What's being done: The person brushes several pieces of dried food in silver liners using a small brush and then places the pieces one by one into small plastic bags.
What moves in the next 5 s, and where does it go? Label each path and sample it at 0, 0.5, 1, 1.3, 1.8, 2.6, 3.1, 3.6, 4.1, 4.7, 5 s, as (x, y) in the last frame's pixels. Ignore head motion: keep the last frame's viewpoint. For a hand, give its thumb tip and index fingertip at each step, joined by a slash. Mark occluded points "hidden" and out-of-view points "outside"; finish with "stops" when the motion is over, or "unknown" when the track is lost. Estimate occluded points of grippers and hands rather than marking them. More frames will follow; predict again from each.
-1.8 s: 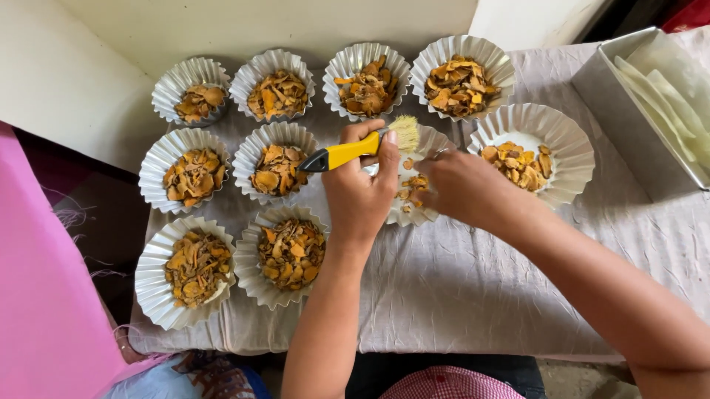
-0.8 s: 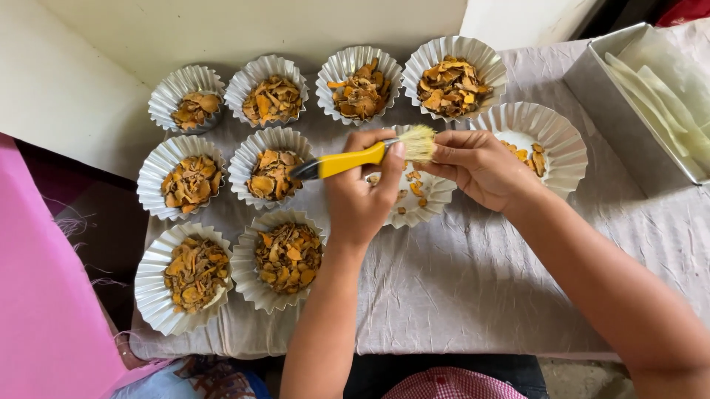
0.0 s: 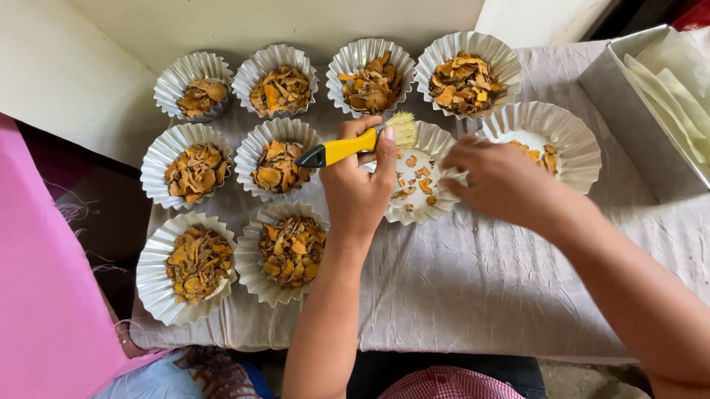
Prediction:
dried orange food slice: hidden hidden hidden hidden hidden (409, 154) (422, 152) (429, 127) hidden hidden hidden
left hand: (392, 133)/(379, 121) (379, 130)/(367, 118) (385, 131)/(372, 119) (389, 133)/(375, 118) (386, 131)/(374, 120) (382, 130)/(370, 120) (388, 136)/(383, 125) (374, 129)/(368, 121) (384, 134)/(378, 125) stops
right hand: (445, 186)/(444, 173) (402, 168)/(415, 169) (404, 207)/(403, 177) (401, 198)/(402, 192) (431, 191)/(430, 188) (418, 167)/(414, 154) (433, 137)/(426, 131) (439, 129)/(436, 122) (530, 171)/(526, 151) (403, 199)/(415, 181) (414, 196)/(418, 192)

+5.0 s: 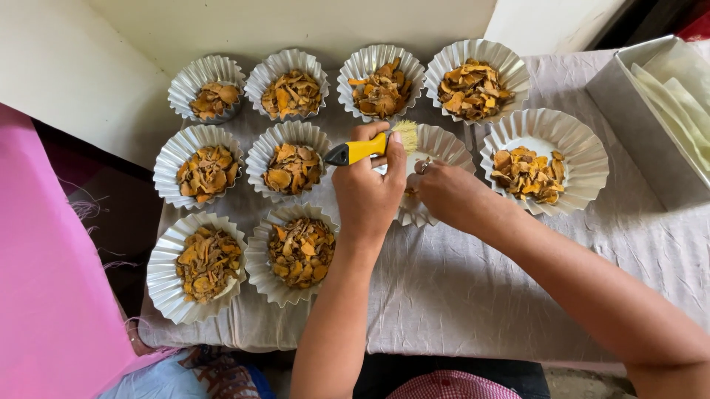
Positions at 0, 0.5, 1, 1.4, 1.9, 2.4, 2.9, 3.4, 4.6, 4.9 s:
yellow-handled brush: (372, 146) (376, 146) (368, 147) (368, 146) (362, 146) (365, 147) (363, 147) (364, 148) (358, 144) (355, 142)
left hand: (400, 137)/(387, 126) (412, 142)/(405, 134) (400, 139)/(394, 130) (402, 137)/(389, 126) (393, 134)/(382, 124) (398, 135)/(385, 124) (398, 136)/(384, 124) (406, 138)/(399, 128) (386, 132)/(377, 124) (388, 132)/(375, 124)
right hand: (422, 201)/(427, 197) (442, 145)/(440, 139) (516, 154)/(509, 142) (457, 178)/(448, 161) (423, 185)/(422, 173) (427, 191)/(419, 183) (424, 188)/(427, 187) (453, 136)/(444, 130) (431, 191)/(432, 195) (424, 176)/(419, 166)

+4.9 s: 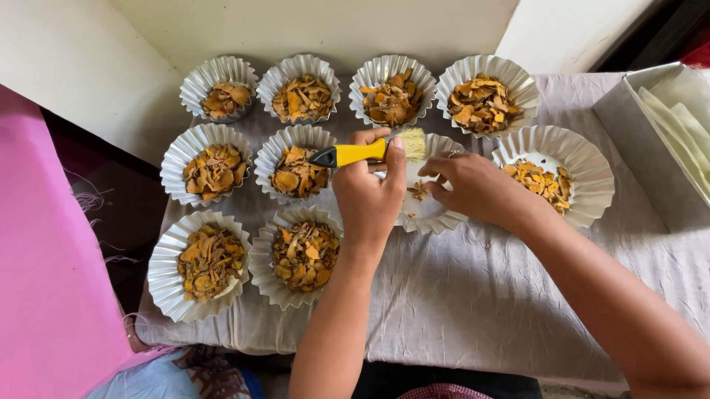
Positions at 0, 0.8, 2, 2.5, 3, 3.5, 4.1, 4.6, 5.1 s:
yellow-handled brush: (367, 151) (372, 155) (370, 164) (384, 169) (379, 164) (386, 166) (385, 164) (280, 116) (282, 136)
fluted silver liner: (424, 184) (424, 184) (429, 190) (705, 283) (709, 286) outside stops
fluted silver liner: (550, 177) (550, 177) (550, 177) (550, 177) (550, 177) (562, 202) (568, 211) (512, 196) (420, 186)
left hand: (400, 143)/(388, 134) (404, 146)/(395, 135) (402, 148)/(390, 135) (413, 154)/(405, 141) (406, 151)/(398, 139) (414, 152)/(403, 139) (409, 150)/(401, 138) (285, 151)/(272, 145) (302, 155)/(273, 148)
right hand: (430, 188)/(426, 178) (432, 162)/(429, 160) (437, 233)/(437, 234) (690, 365)/(676, 340) unknown

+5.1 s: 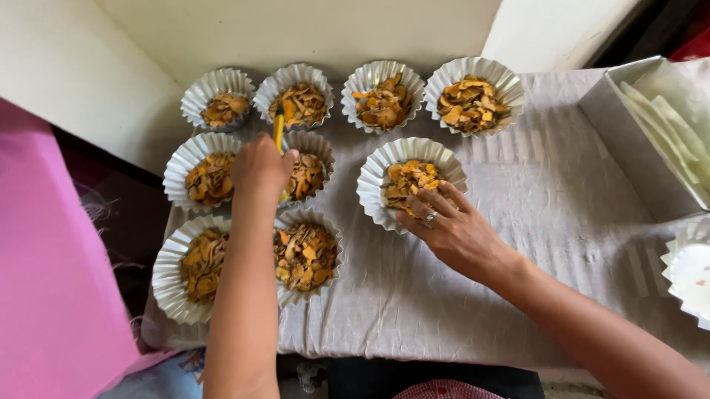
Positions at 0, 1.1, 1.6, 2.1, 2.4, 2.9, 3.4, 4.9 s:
yellow-handled brush: (278, 142) (282, 157) stops
small clear plastic bag: hidden outside (568, 212) (562, 200) (541, 199) (524, 202) (507, 199) (484, 183)
left hand: (298, 160)/(271, 154) (418, 235)/(423, 226) (538, 250)/(528, 189) (515, 248)/(526, 173) (502, 218)/(527, 207) (510, 223)/(542, 179) (517, 222)/(518, 191) (433, 214)/(431, 171)
right hand: (429, 228)/(404, 216) outside (617, 184)/(605, 195) (496, 247)/(603, 136) (490, 219)/(568, 149) (488, 222)/(532, 161) (485, 231)/(522, 167) (468, 218)/(476, 151)

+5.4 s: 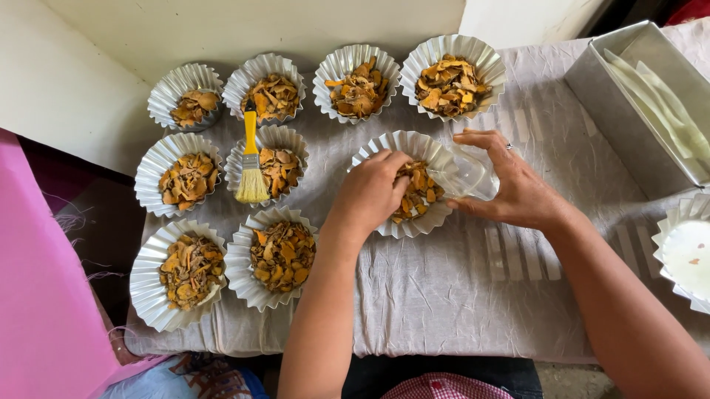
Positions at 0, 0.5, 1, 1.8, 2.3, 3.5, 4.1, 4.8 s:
small clear plastic bag: (466, 174) (466, 167) (456, 171) (469, 167) (465, 169) (481, 159) (464, 171) (462, 171)
bunch of dried orange slices: (404, 173) (401, 156) (424, 167) hidden hidden hidden hidden hidden
left hand: (406, 181)/(410, 168) (408, 167)/(402, 151) (442, 176)/(430, 169) (419, 194)/(392, 176) (411, 186)/(401, 183) (434, 204)/(423, 168) (428, 193)/(418, 174) (460, 177)/(441, 158)
right hand: (452, 208)/(456, 140) (446, 203)/(458, 132) (437, 207)/(449, 136) (451, 206)/(471, 123) (451, 210)/(466, 131) (458, 198)/(484, 114) (455, 209)/(462, 134) (444, 208)/(459, 131)

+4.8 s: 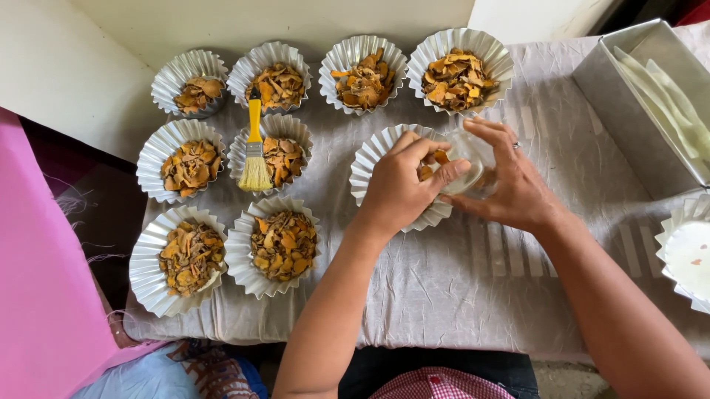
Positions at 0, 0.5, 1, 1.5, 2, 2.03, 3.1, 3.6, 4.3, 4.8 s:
small clear plastic bag: (466, 164) (465, 163) (467, 161) (464, 164) (465, 164) (465, 164) (504, 147) (468, 164) stops
left hand: (465, 169)/(446, 151) (461, 174)/(442, 118) (414, 210)/(382, 187) (420, 205)/(398, 178) (421, 181)/(410, 166) (420, 175)/(408, 161) (432, 185)/(414, 148) (429, 193)/(410, 171) (397, 196)/(400, 178) (426, 152)/(414, 144)
right hand: (446, 201)/(465, 123) (444, 203)/(467, 121) (448, 197)/(470, 121) (450, 204)/(468, 126) (449, 204)/(468, 126) (448, 203)/(467, 126) (480, 186)/(514, 105) (456, 204)/(469, 124) (454, 205)/(470, 125) (446, 197)/(474, 117)

